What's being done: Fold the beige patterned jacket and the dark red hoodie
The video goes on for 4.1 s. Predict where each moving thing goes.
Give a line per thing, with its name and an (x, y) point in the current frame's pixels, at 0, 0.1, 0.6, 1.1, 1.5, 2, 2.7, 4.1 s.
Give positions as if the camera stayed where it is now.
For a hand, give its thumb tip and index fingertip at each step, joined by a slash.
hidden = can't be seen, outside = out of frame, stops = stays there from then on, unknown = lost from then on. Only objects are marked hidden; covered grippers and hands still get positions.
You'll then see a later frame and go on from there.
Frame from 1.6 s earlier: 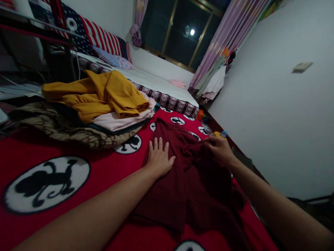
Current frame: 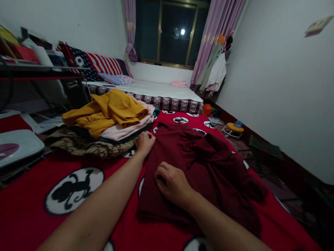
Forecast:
dark red hoodie: (197, 173) (197, 174) (197, 174) (196, 170) (195, 171) (197, 169) (192, 169) (188, 168)
left hand: (152, 136)/(152, 137) (153, 135)/(153, 134) (164, 126)/(165, 125) (163, 139)/(168, 137) (136, 178)/(149, 182) (151, 182)/(148, 187) (154, 139)/(154, 139) (159, 143)/(162, 139)
right hand: (158, 180)/(156, 180) (155, 184)/(154, 180) (151, 187)/(151, 181) (163, 165)/(160, 165) (178, 155)/(174, 154) (178, 159)/(175, 159) (179, 149)/(177, 147) (163, 137)/(161, 132)

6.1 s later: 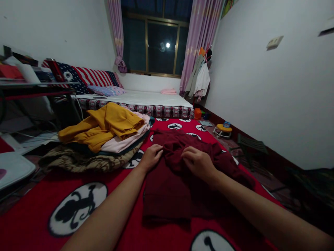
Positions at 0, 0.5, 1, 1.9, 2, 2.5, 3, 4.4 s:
dark red hoodie: (188, 174) (187, 174) (190, 174) (192, 172) (192, 172) (194, 173) (195, 171) (186, 163)
pile of clothes (yellow, pink, beige patterned): (102, 138) (102, 138) (102, 138) (102, 138) (102, 138) (102, 138) (108, 134) (115, 120)
left hand: (163, 151)/(166, 150) (161, 153)/(165, 152) (162, 153)/(166, 152) (168, 150)/(167, 153) (172, 156)/(169, 156) (142, 149)/(141, 130) (121, 148)/(127, 133) (123, 128)/(127, 123)
right hand: (186, 159)/(182, 160) (196, 152)/(198, 146) (215, 115)/(219, 105) (160, 183)/(154, 185) (160, 183)/(155, 185) (169, 169)/(164, 164) (163, 176)/(161, 175) (161, 177)/(158, 176)

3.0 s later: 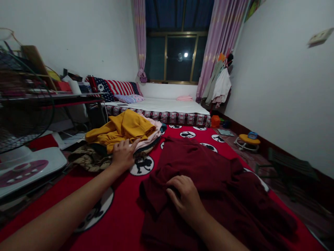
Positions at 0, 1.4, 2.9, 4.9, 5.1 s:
dark red hoodie: (206, 190) (196, 178) (205, 191) (202, 191) (204, 194)
pile of clothes (yellow, pink, beige patterned): (121, 139) (129, 126) (127, 130) stops
left hand: (133, 153)/(139, 139) (137, 134)/(140, 129) (136, 160)/(133, 160) (176, 147)/(176, 140) (172, 160)/(179, 149)
right hand: (169, 189)/(167, 187) (168, 190)/(165, 189) (173, 186)/(169, 185) (200, 166)/(204, 154) (197, 166)/(201, 156)

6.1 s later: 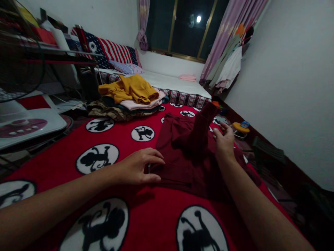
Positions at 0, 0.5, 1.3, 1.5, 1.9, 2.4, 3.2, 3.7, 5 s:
dark red hoodie: (198, 155) (200, 154) (193, 155) (192, 156) (194, 155) (196, 157) (195, 162) (194, 163) (189, 157)
left hand: (160, 180)/(167, 166) (158, 168)/(167, 164) (181, 142)/(184, 133) (181, 142)/(184, 132) (169, 130)/(172, 127) (165, 129)/(170, 129) (179, 133)/(177, 136) (171, 141)/(175, 137) (176, 146)/(183, 141)
right hand: (214, 126)/(217, 120) (193, 172)/(184, 171) (194, 126)/(195, 124) (192, 127)/(196, 126) (233, 118)/(230, 117) (200, 142)/(199, 140) (200, 145)/(198, 143) (201, 149)/(196, 148) (174, 115)/(177, 118)

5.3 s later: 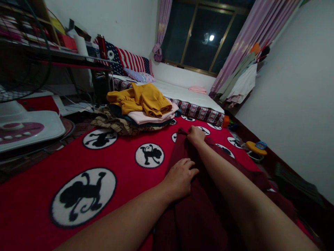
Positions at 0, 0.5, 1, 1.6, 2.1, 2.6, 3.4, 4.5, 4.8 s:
dark red hoodie: (209, 192) (206, 197) (215, 211) (220, 208) (218, 201) (219, 202) (217, 205) (219, 207) (217, 206)
left hand: (191, 179)/(200, 173) (188, 176)/(199, 172) (186, 172)/(197, 172) (188, 159)/(192, 159) (193, 167)/(193, 157) (184, 156)/(182, 151) (191, 157)/(180, 148) (187, 156)/(183, 151) (188, 169)/(183, 166)
right hand: (189, 134)/(189, 131) (183, 134)/(181, 130) (234, 220)/(218, 207) (228, 180)/(221, 182) (216, 167)/(217, 163) (235, 164)/(227, 167) (222, 163)/(224, 167) (226, 169)/(226, 172) (215, 175)/(218, 175)

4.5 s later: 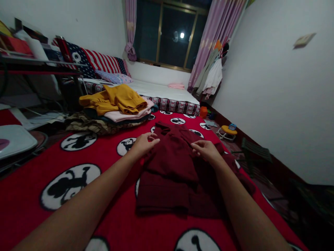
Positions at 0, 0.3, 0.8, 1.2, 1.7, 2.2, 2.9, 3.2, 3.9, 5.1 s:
left hand: (160, 140)/(158, 138) (163, 150)/(159, 149) (160, 171)/(165, 163) (158, 170)/(160, 161) (167, 162)/(169, 146) (160, 138)/(154, 135) (163, 172)/(165, 172) (163, 150)/(167, 151) (165, 128)/(170, 121) (156, 199)/(167, 173)
right hand: (190, 143)/(192, 146) (186, 151)/(188, 151) (185, 148)/(183, 137) (186, 163)/(189, 160) (181, 158)/(178, 150) (184, 144)/(185, 138) (201, 168)/(194, 169) (173, 160)/(172, 157) (169, 171)/(163, 173) (192, 198)/(185, 174)

